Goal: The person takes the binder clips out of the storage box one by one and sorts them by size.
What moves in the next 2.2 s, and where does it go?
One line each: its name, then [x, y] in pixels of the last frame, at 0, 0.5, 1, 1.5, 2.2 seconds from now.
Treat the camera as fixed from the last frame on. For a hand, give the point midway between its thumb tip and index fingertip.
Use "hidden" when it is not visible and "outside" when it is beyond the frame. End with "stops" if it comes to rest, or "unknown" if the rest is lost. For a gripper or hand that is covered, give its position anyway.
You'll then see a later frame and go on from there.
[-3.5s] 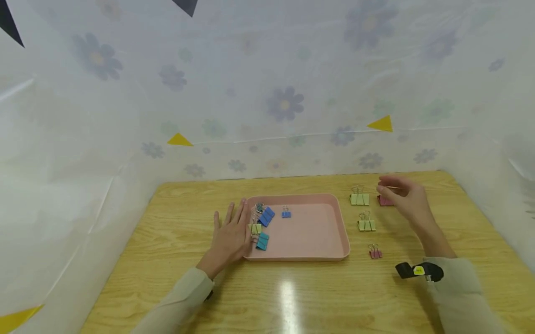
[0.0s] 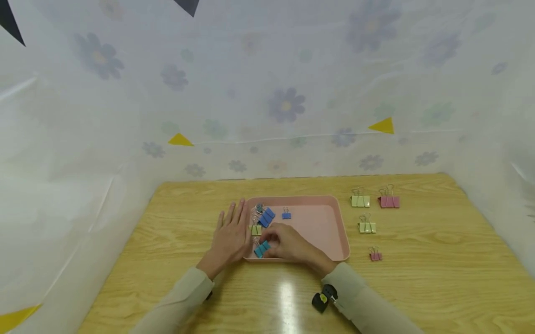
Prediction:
medium teal binder clip: [262, 249] [265, 246] [268, 245] [273, 239] [289, 236]
right hand: [263, 250] [264, 247] [268, 244] [274, 239] [291, 237]

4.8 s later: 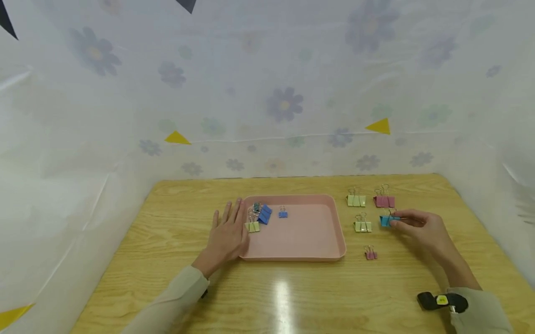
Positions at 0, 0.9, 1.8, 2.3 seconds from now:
right hand: [396, 220] [396, 224] [404, 213] [384, 215]

